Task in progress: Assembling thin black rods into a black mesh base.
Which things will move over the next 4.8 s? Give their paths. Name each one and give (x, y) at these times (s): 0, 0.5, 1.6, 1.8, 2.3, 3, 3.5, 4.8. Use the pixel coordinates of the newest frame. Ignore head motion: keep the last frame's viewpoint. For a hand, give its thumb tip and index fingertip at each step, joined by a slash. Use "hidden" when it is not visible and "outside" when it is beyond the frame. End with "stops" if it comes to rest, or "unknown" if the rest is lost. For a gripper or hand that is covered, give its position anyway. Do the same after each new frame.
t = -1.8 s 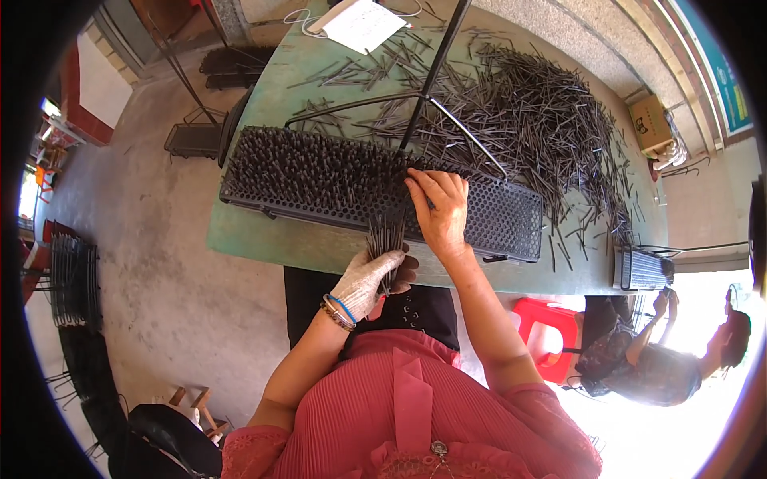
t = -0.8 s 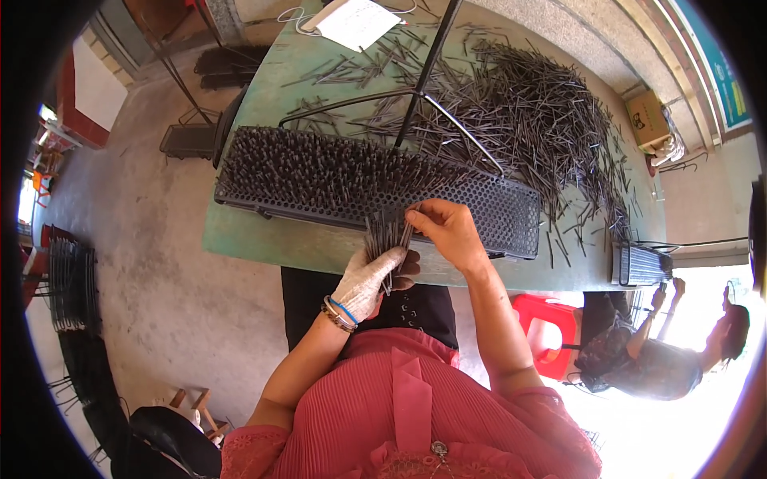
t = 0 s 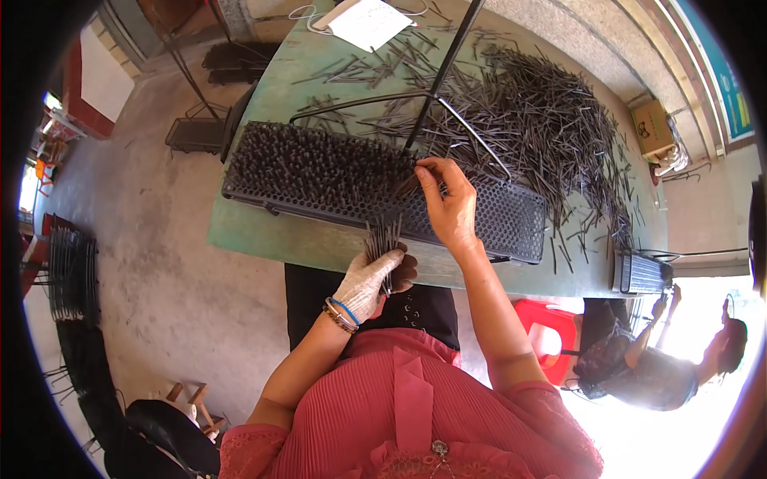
bundle of thin black rods: (383, 248) (383, 247) (384, 248) (384, 248) (388, 250) (392, 249) (399, 249) (396, 241)
left hand: (396, 251)/(402, 249) (399, 251)/(403, 249) (398, 253)/(403, 249) (398, 252)/(403, 250) (402, 255)/(407, 250) (409, 253)/(415, 249) (412, 253)/(417, 253) (406, 251)/(409, 248)
right hand: (421, 171)/(423, 162) (410, 185)/(411, 168) (407, 184)/(416, 173) (402, 188)/(410, 175) (405, 189)/(410, 178) (434, 216)/(433, 212) (438, 180)/(445, 172) (419, 187)/(423, 177)

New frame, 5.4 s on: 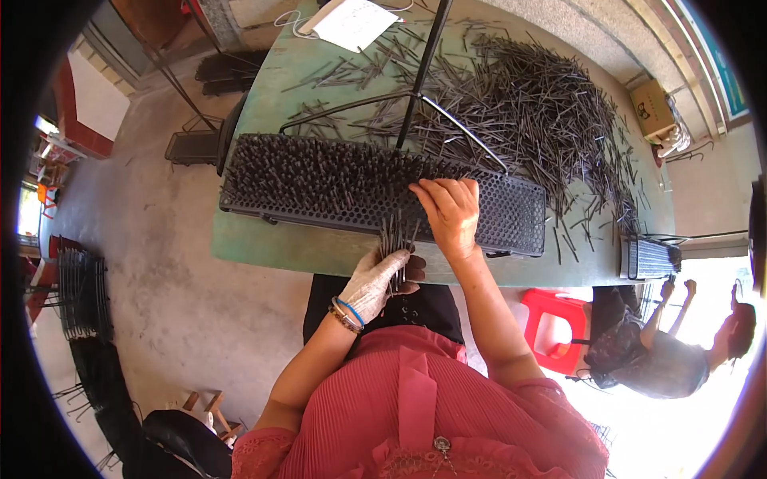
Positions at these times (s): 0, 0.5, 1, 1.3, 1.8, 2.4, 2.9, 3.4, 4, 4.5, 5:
bundle of thin black rods: (394, 248) (388, 243) (379, 246) stops
left hand: (405, 252)/(410, 250) (399, 255)/(404, 247) (390, 253)/(396, 247) (387, 256)/(394, 248) (385, 257)/(392, 250) (387, 260)/(393, 252) (378, 253)/(392, 249) (392, 253)/(397, 250) (388, 254)/(394, 250) stops
right hand: (418, 189)/(425, 183) (412, 215)/(416, 207) (411, 186)/(413, 177) (403, 182)/(406, 173) (396, 188)/(399, 179) (382, 196)/(380, 179) (388, 216)/(392, 207) (421, 182)/(425, 173) (410, 191)/(412, 180) (412, 196)/(415, 186) (411, 196)/(414, 188)

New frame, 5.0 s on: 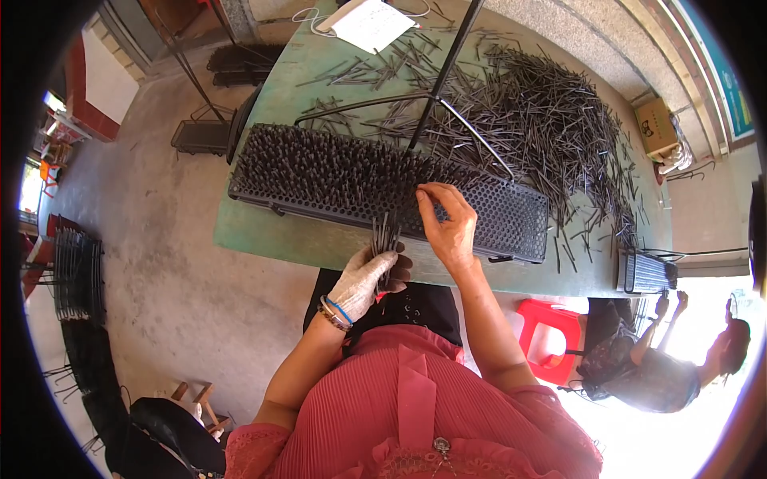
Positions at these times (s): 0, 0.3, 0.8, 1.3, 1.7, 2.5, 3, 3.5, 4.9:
bundle of thin black rods: (383, 247) (381, 244) (375, 247) (366, 241) (374, 243) (373, 246) (377, 249) (376, 248) (367, 249)
right hand: (420, 195)/(424, 188) (398, 225)/(401, 216) (394, 228)/(392, 223) (404, 214)/(405, 211) (406, 185)/(407, 178) (390, 200)/(392, 184) (391, 202)/(387, 182) (389, 200)/(385, 179) (372, 195)/(374, 183)

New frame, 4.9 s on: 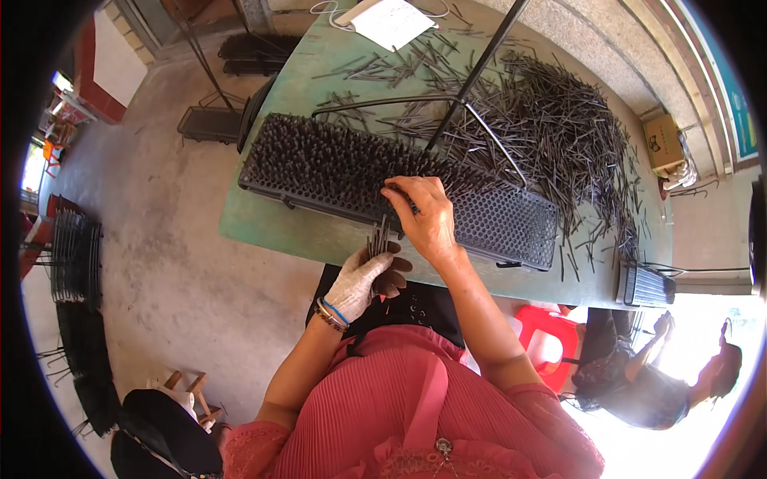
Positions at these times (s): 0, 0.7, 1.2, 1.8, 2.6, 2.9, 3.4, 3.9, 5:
right hand: (388, 194)/(391, 182) (380, 201)/(380, 186) (378, 204)/(375, 189) (392, 230)/(393, 222) (427, 191)/(421, 180) (431, 193)/(426, 182) (422, 219)/(411, 216) (425, 191)/(425, 171) (433, 201)/(429, 196)

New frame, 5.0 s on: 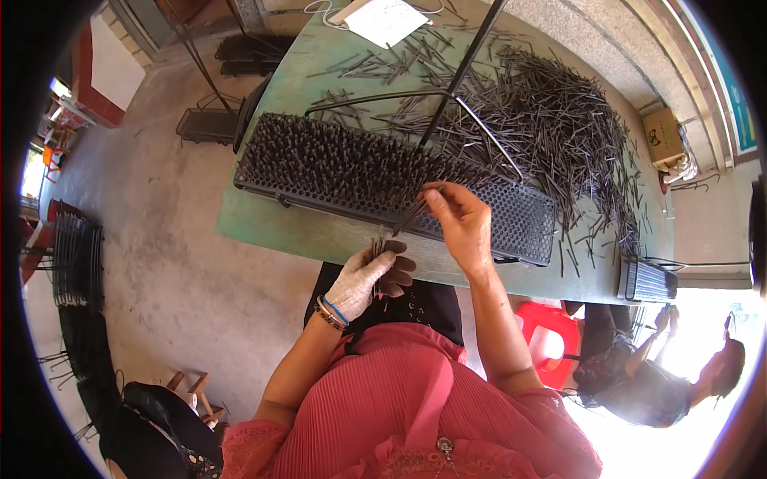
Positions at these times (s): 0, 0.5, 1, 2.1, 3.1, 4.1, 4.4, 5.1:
bundle of thin black rods: (378, 254) (375, 255) hidden (375, 257) (380, 258) (376, 249) (363, 248) (351, 250)
right hand: (428, 197)/(424, 192) (425, 195)/(430, 185) (417, 204)/(420, 193) (420, 203)/(422, 193) (408, 201)/(415, 195) (417, 198)/(425, 173) (376, 189)/(379, 160) (356, 203)/(356, 191)

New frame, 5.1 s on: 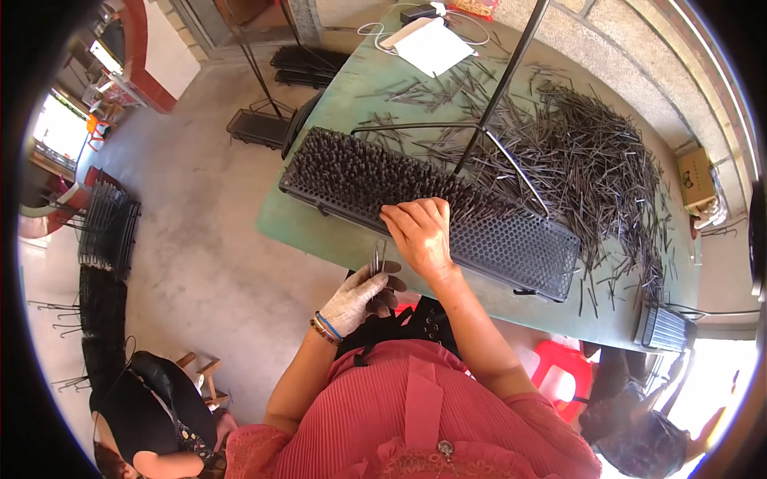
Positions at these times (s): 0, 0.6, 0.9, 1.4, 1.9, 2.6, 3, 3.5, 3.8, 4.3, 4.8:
bundle of thin black rods: (378, 262) (379, 268) (383, 259) (380, 262) (404, 265) (388, 256) (389, 258) (393, 261) (394, 262) (409, 267) (422, 267)
left hand: (384, 274)/(396, 271) (387, 279)/(398, 276) (389, 270)/(402, 271) (382, 268)/(401, 277) (405, 281)/(418, 291) (393, 269)/(410, 270) (395, 270)/(411, 271) (398, 273)/(413, 274) (398, 274)/(414, 274) (413, 281)/(429, 283) (428, 272)/(445, 267)
right hand: (387, 219)/(388, 208) (388, 210)/(391, 202) (393, 214)/(395, 206) (399, 248)/(407, 237) (409, 262)/(408, 258) (420, 209)/(426, 197) (411, 215)/(414, 202) (403, 219)/(404, 206) (400, 220)/(399, 207) (415, 259)/(415, 254) (455, 213)/(463, 195)

